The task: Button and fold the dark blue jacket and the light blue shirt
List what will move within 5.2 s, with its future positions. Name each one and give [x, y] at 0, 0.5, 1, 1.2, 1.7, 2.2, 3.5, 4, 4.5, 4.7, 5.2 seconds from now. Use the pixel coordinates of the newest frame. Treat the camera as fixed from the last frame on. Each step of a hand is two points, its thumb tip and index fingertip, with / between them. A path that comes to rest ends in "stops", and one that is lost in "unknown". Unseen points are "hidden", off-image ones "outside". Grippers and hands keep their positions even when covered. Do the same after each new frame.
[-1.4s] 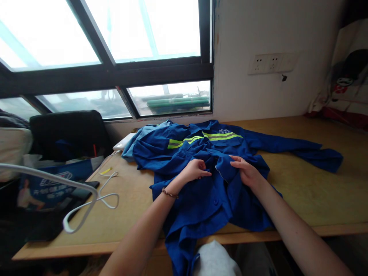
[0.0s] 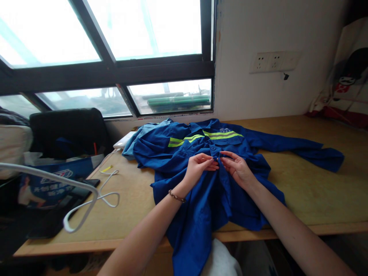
left hand: [214, 160]/[214, 160] [217, 164]/[218, 164] [214, 162]/[210, 162] [215, 162]/[211, 159] [215, 161]/[211, 156] [201, 157]/[198, 147] [209, 178]/[209, 175] [213, 164]/[210, 166] [214, 165]/[213, 166] stops
right hand: [224, 160]/[222, 153] [220, 164]/[221, 155] [216, 167]/[217, 158] [217, 165]/[217, 158] [220, 162]/[220, 158] [218, 179]/[207, 162] [232, 154]/[228, 151] [226, 158]/[223, 161] [221, 162]/[223, 171] [223, 158]/[221, 166] [216, 167]/[216, 168]

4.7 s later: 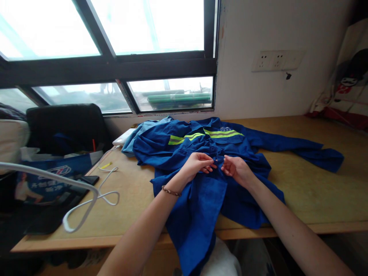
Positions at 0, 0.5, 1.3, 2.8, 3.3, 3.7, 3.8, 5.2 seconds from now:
dark blue jacket: [213, 175] [213, 176] [214, 176] hidden hidden [229, 205] [226, 196] [239, 181]
right hand: [225, 157]/[222, 165] [218, 165]/[218, 166] [217, 165]/[218, 169] unknown

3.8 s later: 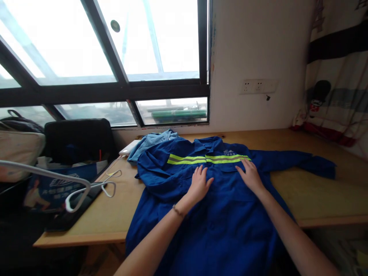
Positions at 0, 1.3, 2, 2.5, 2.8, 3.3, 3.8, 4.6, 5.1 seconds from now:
dark blue jacket: [213, 195] [226, 185] [219, 185] [219, 183] [219, 185] [219, 187] stops
left hand: [212, 179]/[208, 169] [227, 160]/[223, 153] [212, 160]/[210, 150] [217, 169]/[219, 168] [214, 174]/[217, 173] [215, 177]/[215, 176] [216, 173]/[214, 174] [216, 175]/[215, 177] [216, 176]/[215, 173]

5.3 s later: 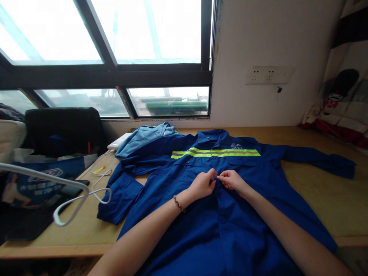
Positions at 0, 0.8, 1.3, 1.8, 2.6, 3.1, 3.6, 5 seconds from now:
dark blue jacket: [219, 198] [221, 189] [218, 190] [217, 193] [213, 195] [214, 190] [213, 186] [209, 200]
left hand: [214, 183]/[217, 179] [221, 206]/[230, 200] [206, 167]/[214, 163] unknown

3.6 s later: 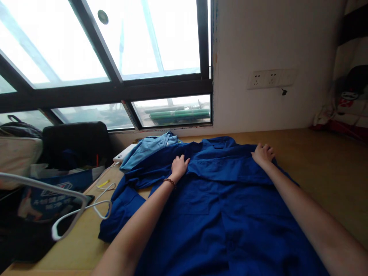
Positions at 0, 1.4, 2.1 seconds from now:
dark blue jacket: [220, 199] [214, 223] [222, 222]
left hand: [190, 159]/[187, 157] [116, 242]/[130, 224] [166, 210]/[164, 190]
right hand: [251, 150]/[258, 146] [228, 175]/[225, 167] [252, 150]/[255, 157]

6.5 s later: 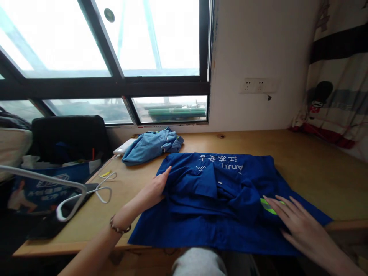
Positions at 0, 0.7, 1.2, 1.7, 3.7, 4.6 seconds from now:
dark blue jacket: [223, 199] [221, 205] [221, 186] [221, 186] hidden [285, 168]
left hand: [161, 193]/[173, 171] [131, 236]/[150, 211] [163, 201]/[168, 201] [180, 222]/[187, 200] [199, 171]/[198, 170] [150, 157]/[152, 155]
right hand: [290, 224]/[268, 203] [307, 260]/[274, 234] [292, 215]/[269, 199] [251, 172]/[245, 162] unknown

